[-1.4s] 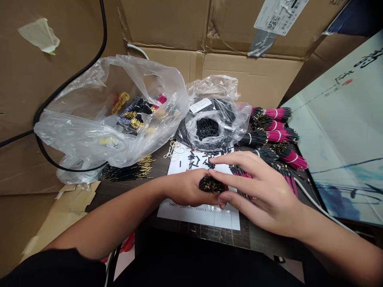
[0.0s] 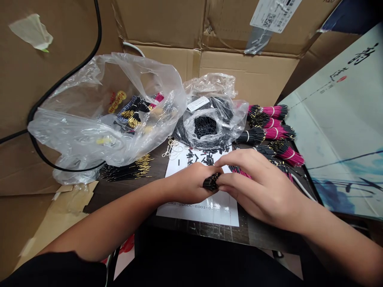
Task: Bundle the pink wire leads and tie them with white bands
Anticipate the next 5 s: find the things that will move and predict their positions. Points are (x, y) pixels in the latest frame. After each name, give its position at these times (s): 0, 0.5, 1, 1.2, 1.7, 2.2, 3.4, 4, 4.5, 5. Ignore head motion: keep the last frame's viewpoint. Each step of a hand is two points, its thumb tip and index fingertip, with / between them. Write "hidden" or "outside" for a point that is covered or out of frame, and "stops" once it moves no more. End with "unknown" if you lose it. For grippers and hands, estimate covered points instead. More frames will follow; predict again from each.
bundle of pink wire leads with black sleeves and gold tips: (211, 183) (213, 184) (212, 177) (213, 176) (214, 177) (213, 174) (212, 179) (210, 173) (210, 175) (206, 163)
left hand: (220, 188)/(220, 188) (216, 188)/(223, 184) (207, 178)/(211, 168) (211, 174)/(209, 169) (210, 171)/(210, 168) (207, 174)/(207, 169) (216, 184)/(222, 181) (208, 177)/(216, 173) (209, 180)/(217, 177) (220, 163)/(215, 166)
right hand: (226, 183)/(219, 182) (227, 191)/(218, 188) (225, 185)/(220, 183) (224, 183)/(219, 184) (223, 182)/(221, 184) (222, 179)/(219, 180) (221, 192)/(215, 184) (218, 192)/(212, 176) (220, 184)/(210, 178) (220, 181)/(218, 160)

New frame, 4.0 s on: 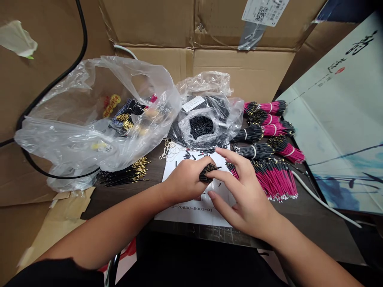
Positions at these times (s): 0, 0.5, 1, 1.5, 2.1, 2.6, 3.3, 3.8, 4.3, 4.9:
bundle of pink wire leads with black sleeves and gold tips: (207, 174) (208, 176) (202, 164) (185, 154) (197, 181) (199, 184) (185, 162) (199, 175) (202, 180) (204, 189)
left hand: (205, 178)/(213, 174) (207, 182)/(215, 178) (216, 164)/(212, 167) (195, 136)/(196, 146) (216, 179)/(216, 179) (216, 186)/(214, 184) (202, 148)/(201, 161) (215, 173)/(209, 175) (220, 187)/(215, 186) (223, 211)/(215, 205)
right hand: (214, 194)/(208, 178) (217, 186)/(206, 180) (216, 183)/(214, 161) (211, 178)/(208, 173) (194, 182)/(192, 176) (209, 173)/(208, 176) (195, 207)/(191, 214) (229, 216)/(219, 220) (220, 215)/(211, 220) (229, 206)/(219, 210)

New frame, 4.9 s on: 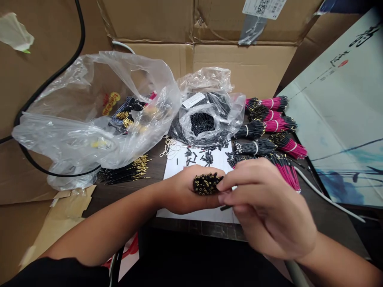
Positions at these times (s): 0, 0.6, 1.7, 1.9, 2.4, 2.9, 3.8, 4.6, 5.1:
bundle of pink wire leads with black sleeves and gold tips: (206, 184) (204, 191) (204, 183) (203, 183) (205, 179) (209, 181) (209, 186) (212, 186) (213, 186)
left hand: (226, 206)/(218, 200) (226, 217)/(226, 217) (226, 203)/(215, 201) (228, 203)/(221, 201) (234, 202)/(225, 195) (229, 197)/(220, 193) (219, 191)/(225, 183) (216, 190)/(224, 181) (213, 189)/(223, 181)
right hand: (233, 199)/(223, 204) (208, 178)/(205, 183) (212, 200)/(203, 181) (211, 202)/(203, 183) (205, 208)/(212, 209) (222, 197)/(222, 180) (231, 194)/(224, 195) (222, 201)/(218, 200) (222, 200)/(218, 198)

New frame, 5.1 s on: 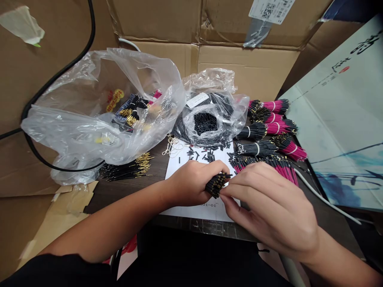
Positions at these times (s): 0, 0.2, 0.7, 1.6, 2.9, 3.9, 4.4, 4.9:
bundle of pink wire leads with black sleeves and gold tips: (216, 184) (215, 183) (216, 180) (213, 171) (214, 171) (214, 172) (212, 172) (208, 164)
left hand: (216, 187)/(226, 179) (218, 187)/(225, 178) (226, 183)/(223, 179) (225, 176)/(214, 179) (225, 174)/(211, 175) (222, 173)/(218, 178) (218, 175)/(216, 178) (225, 164)/(214, 174)
right hand: (226, 198)/(222, 196) (227, 199)/(223, 196) (227, 197)/(221, 190) (228, 174)/(224, 173) (227, 189)/(219, 188) (226, 171)/(220, 170) (224, 180)/(216, 172) (235, 165)/(232, 151)

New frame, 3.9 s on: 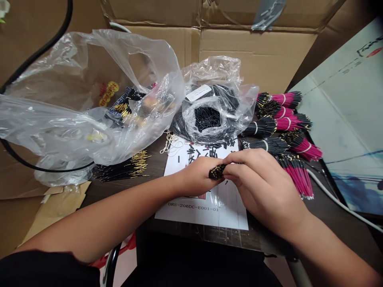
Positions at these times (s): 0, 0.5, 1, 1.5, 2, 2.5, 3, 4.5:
bundle of pink wire leads with black sleeves and gold tips: (217, 173) (215, 172) (211, 164) (188, 141) (219, 175) stops
left hand: (226, 174)/(221, 180) (222, 177)/(219, 180) (229, 165)/(217, 175) (211, 132)/(199, 152) (239, 182)/(218, 183) (235, 183)/(224, 186) (233, 183)/(223, 185) (230, 182)/(223, 185)
right hand: (231, 173)/(225, 172) (228, 183)/(219, 174) (242, 166)/(239, 150) (214, 174)/(214, 176) (247, 163)/(236, 155) (235, 183)/(231, 180) (229, 182)/(226, 180) (235, 184)/(230, 171)

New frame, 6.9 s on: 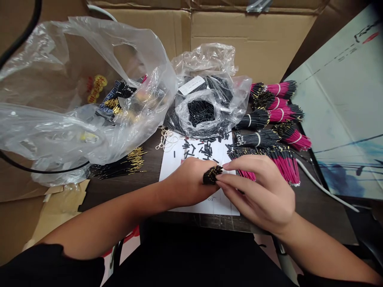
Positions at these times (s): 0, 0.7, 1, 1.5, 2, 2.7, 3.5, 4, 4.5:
bundle of pink wire leads with black sleeves and gold tips: (212, 175) (202, 165) (202, 168) (207, 170) (210, 173) (212, 176) (212, 174) (208, 178) (207, 179)
left hand: (223, 184)/(209, 184) (214, 165)/(198, 172) (216, 168)/(200, 175) (216, 174)/(204, 179) (221, 184)/(208, 183) (225, 191)/(208, 189) (233, 201)/(209, 186) (212, 180)/(209, 186) (209, 181)/(212, 188)
right hand: (224, 182)/(220, 179) (218, 160)/(217, 162) (222, 157)/(218, 160) (223, 185)/(222, 186) (220, 181)/(218, 179) (223, 177)/(219, 171) (223, 172)/(217, 168) (223, 174)/(219, 172) (223, 174)/(221, 172)

